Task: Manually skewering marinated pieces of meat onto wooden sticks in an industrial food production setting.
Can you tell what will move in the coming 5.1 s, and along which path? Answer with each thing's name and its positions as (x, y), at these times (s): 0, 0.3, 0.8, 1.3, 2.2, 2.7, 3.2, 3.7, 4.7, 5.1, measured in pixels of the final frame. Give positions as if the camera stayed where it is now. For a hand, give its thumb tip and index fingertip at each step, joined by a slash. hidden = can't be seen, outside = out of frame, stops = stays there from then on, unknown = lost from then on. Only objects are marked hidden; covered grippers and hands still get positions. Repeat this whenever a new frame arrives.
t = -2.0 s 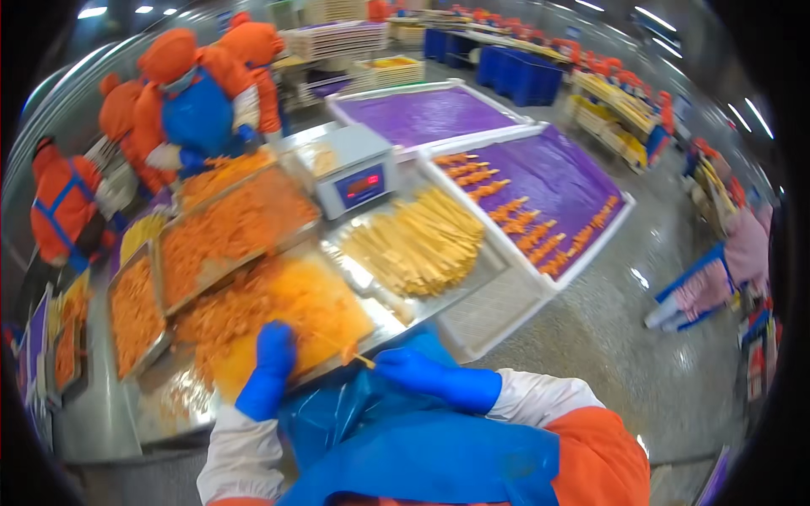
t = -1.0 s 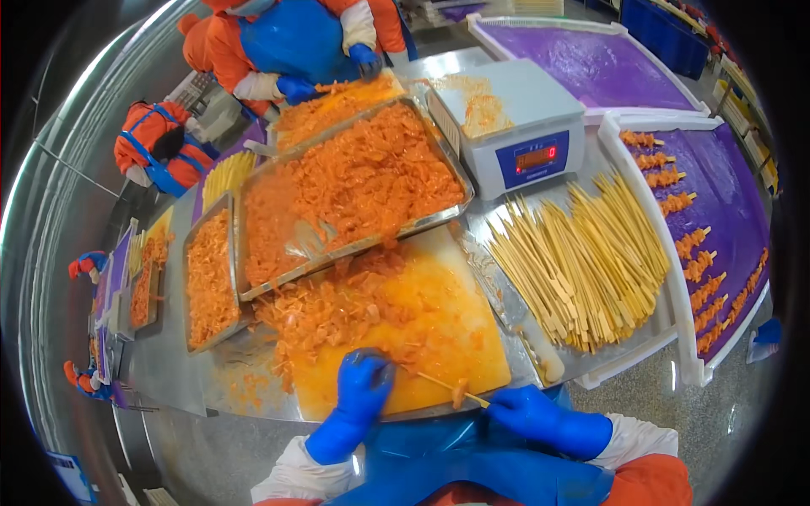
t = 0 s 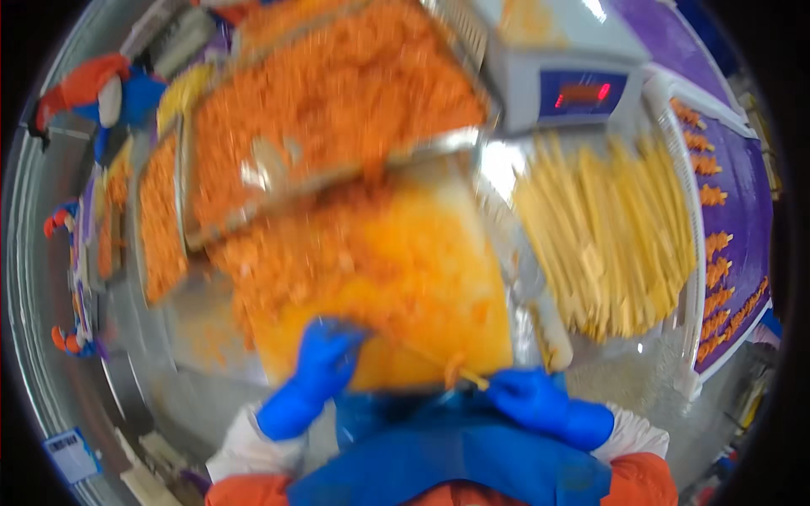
wooden skewer with meat: (445, 366) (442, 361) (460, 391) (401, 361) (381, 360) (363, 354) (342, 364) (356, 356) (407, 361) (395, 367)
marinated meat piece: hidden hidden hidden hidden hidden (318, 327) (319, 347) (355, 352) hidden hidden
left hand: (353, 345)/(370, 333) (340, 328)/(340, 312) (335, 319)/(328, 305) (312, 303)/(309, 294) (324, 328)/(322, 319) (281, 329)/(288, 297) (293, 351)/(307, 317) (325, 359)/(340, 318) (333, 309)/(334, 297) (318, 320)/(317, 305)
right hand: (491, 394)/(488, 390) (487, 402)/(486, 400) (493, 417)/(486, 407) (435, 386)/(435, 378) (417, 390)/(418, 381) (411, 397)/(410, 387) (403, 404)/(401, 392) (405, 397)/(400, 384) (457, 402)/(455, 397) (441, 403)/(441, 398)

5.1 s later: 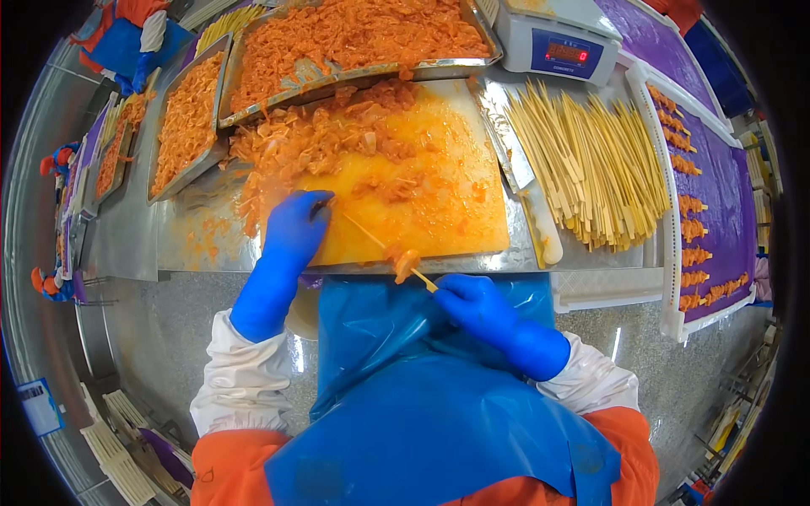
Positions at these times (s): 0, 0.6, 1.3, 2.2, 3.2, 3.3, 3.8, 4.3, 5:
wooden skewer with meat: (394, 254) (398, 242) (392, 245) (367, 241) (400, 242) (402, 242) (400, 244) (424, 250) (448, 252)
left hand: (325, 210)/(327, 195) (339, 204)/(337, 195) (334, 209)/(335, 199) (336, 215)/(339, 205) (321, 210)/(327, 197) (314, 202)/(316, 188) (339, 214)/(335, 207) (345, 204)/(344, 192) (361, 211)/(364, 197)
right hand: (437, 295)/(435, 296) (443, 287)/(437, 288) (440, 287)/(433, 291) (394, 274)/(397, 278) (445, 286)/(441, 289) (448, 286)/(443, 289) (447, 289)/(441, 291) (468, 291)/(460, 290) (489, 300)/(478, 300)

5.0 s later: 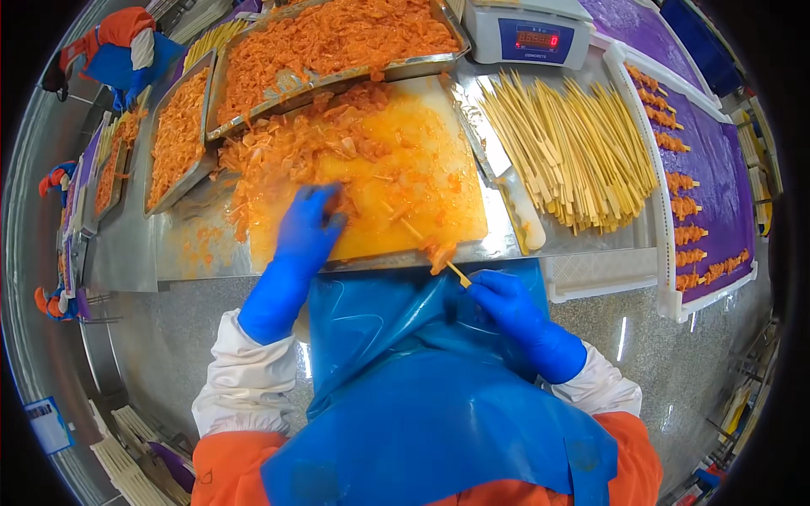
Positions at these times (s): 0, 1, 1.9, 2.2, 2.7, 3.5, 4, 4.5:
wooden skewer with meat: (428, 245) (387, 269) (384, 227) (375, 252) (347, 252) (362, 249) (359, 257) (348, 255)
marinated meat piece: hidden hidden (247, 211) (293, 216) (296, 221) (295, 211) (289, 219) (284, 227)
left hand: (341, 212)/(343, 198) (247, 216)/(243, 208) (254, 215)/(249, 204) (295, 225)/(288, 215) (292, 233)/(289, 209) (297, 219)/(297, 202) (286, 236)/(290, 214) (283, 231)/(282, 215)
right hand: (471, 290)/(461, 291) (433, 292)/(430, 289) (427, 264)/(422, 275) (418, 282)/(414, 285) (395, 284)/(392, 279) (401, 277)/(402, 278) (401, 281)/(401, 283) (395, 285)/(396, 285)

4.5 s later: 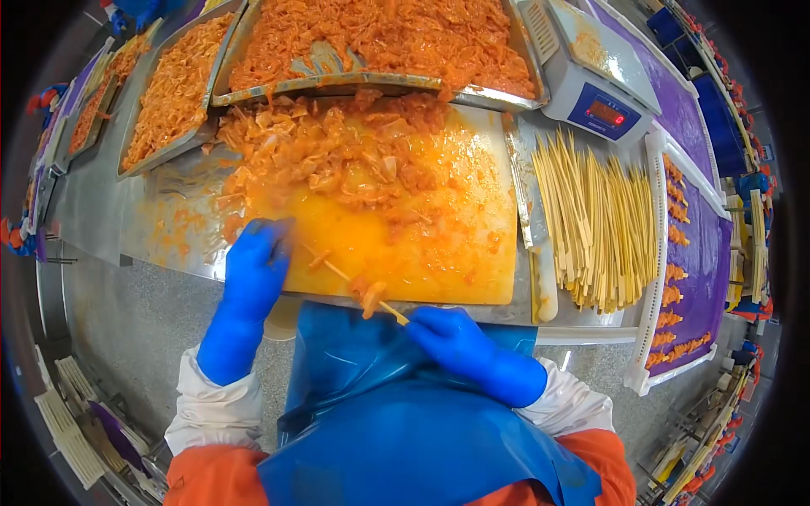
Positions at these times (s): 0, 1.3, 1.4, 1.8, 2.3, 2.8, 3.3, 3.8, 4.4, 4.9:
wooden skewer with meat: (358, 286) (369, 282) (369, 285) (353, 273) (352, 260) (419, 280) (421, 288) (417, 288) (402, 270) (406, 270)
marinated meat piece: (287, 235) (325, 228) (332, 243) (335, 246) (341, 245) hidden hidden hidden hidden hidden
marinated meat piece: hidden hidden hidden hidden hidden hidden (368, 236) (376, 238) (359, 222) (362, 227)
left hand: (286, 239)/(288, 221) (312, 236)/(322, 214) (321, 237)/(330, 221) (325, 244)/(329, 229) (328, 244)/(334, 226) (356, 236)/(363, 220) (349, 243)/(360, 230) (365, 245)/(378, 232) (346, 228)/(353, 214) (348, 227)/(358, 215)
right hand: (407, 330)/(405, 328) (408, 329)/(402, 337) (407, 327)/(403, 333) (385, 310)/(385, 308) (378, 301)/(377, 305) (451, 338)/(444, 337) (466, 346)/(458, 345) (452, 337)/(447, 335) (444, 322)/(437, 314) (450, 320)/(444, 318)

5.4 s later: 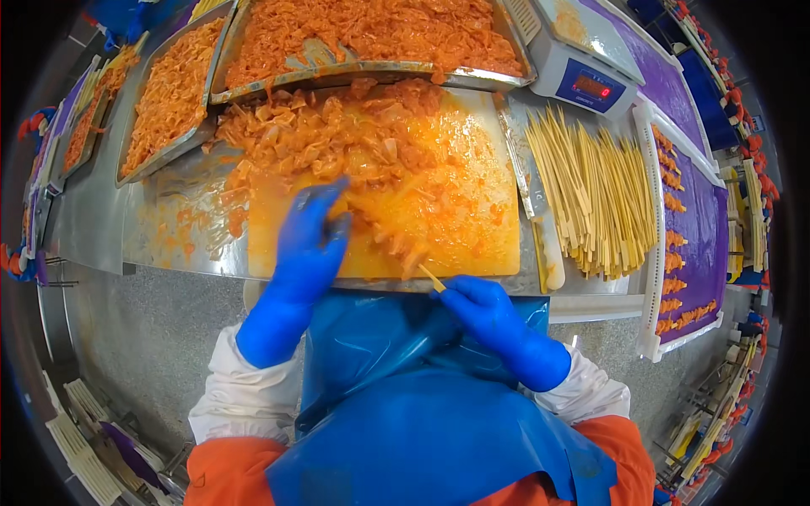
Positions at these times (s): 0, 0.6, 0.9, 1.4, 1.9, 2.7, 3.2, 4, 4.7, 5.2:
wooden skewer with meat: (397, 245) (387, 233) (388, 244) (379, 236) (387, 247) (380, 238) (370, 230) (416, 267) (417, 266) (414, 260)
marinated meat piece: (357, 210) (374, 213) hidden hidden hidden hidden hidden hidden hidden hidden
left hand: (347, 222)/(356, 188) (352, 197)/(384, 176) (370, 256)/(370, 234) (394, 266)/(399, 243) (376, 249)/(381, 229) (362, 216)/(362, 202) (359, 216)/(360, 199) (346, 205)/(355, 191) (362, 223)/(369, 208) (340, 211)/(356, 195)
right hand: (444, 295)/(436, 294) (435, 300)/(427, 293) (424, 297)/(420, 293) (409, 286)/(407, 292) (412, 290)/(406, 298) (407, 284)/(402, 293) (391, 269)/(387, 282) (459, 312)/(451, 315) (455, 312)/(449, 313) (453, 303)/(448, 303)

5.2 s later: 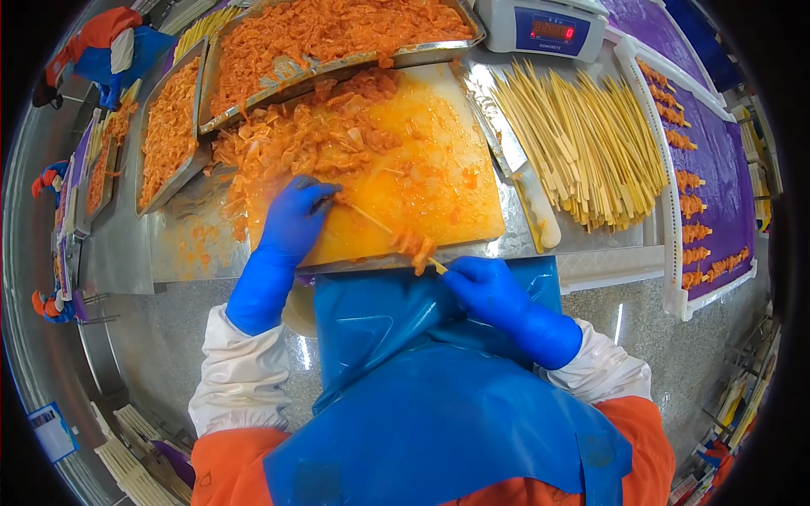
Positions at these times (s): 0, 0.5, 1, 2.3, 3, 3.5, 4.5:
wooden skewer with meat: (400, 238) (391, 236) (363, 220) (412, 241) (348, 224) (374, 246) (393, 265)
left hand: (326, 204)/(337, 188) (322, 204)/(338, 191) (303, 200)/(293, 171) (347, 207)/(350, 200) (273, 219)/(272, 200) (347, 220)/(349, 208) (322, 237)/(324, 224)
right hand: (444, 276)/(442, 277) (433, 274)/(435, 273) (402, 264)/(405, 267) (458, 281)/(457, 288) (392, 258)/(400, 258) (406, 277)/(415, 274) (440, 294)/(441, 294)

